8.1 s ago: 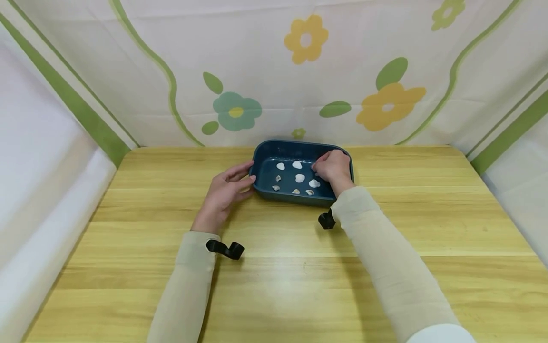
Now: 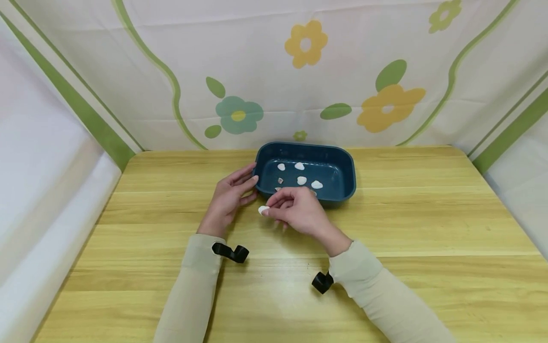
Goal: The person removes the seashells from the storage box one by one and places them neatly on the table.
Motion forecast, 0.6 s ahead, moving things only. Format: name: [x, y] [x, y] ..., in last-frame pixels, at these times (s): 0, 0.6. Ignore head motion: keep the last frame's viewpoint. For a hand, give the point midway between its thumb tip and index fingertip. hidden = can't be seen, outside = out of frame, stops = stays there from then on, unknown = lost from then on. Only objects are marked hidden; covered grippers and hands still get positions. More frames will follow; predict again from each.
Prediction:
white seashell: [264, 211] [260, 222]
right hand: [264, 211] [261, 222]

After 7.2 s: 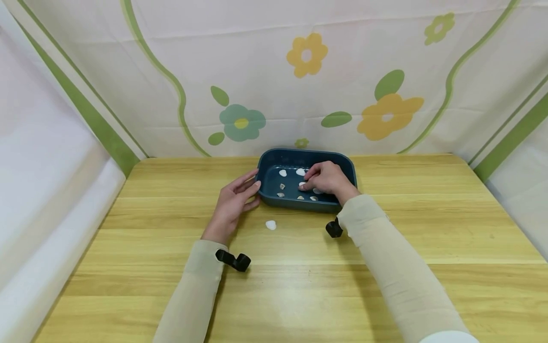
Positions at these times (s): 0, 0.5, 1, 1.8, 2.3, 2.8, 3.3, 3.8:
white seashell: [302, 185] [302, 186] [303, 185] [303, 185] [302, 184] [302, 184] [302, 183] [300, 173]
right hand: [303, 184] [303, 185] [303, 186] [303, 186] [303, 186] [302, 185] [302, 183] [300, 172]

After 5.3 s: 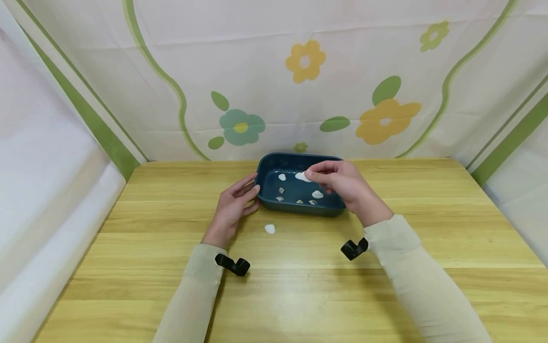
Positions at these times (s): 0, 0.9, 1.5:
white seashell: [306, 176] [302, 205] [297, 223]
right hand: [307, 174] [304, 204] [299, 223]

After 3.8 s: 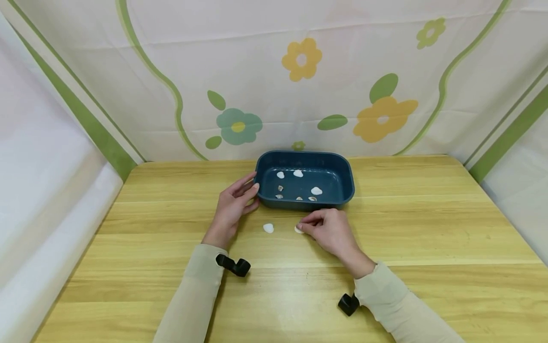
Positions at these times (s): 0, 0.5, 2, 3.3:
right hand: [299, 228] [300, 229] [325, 198] [307, 166]

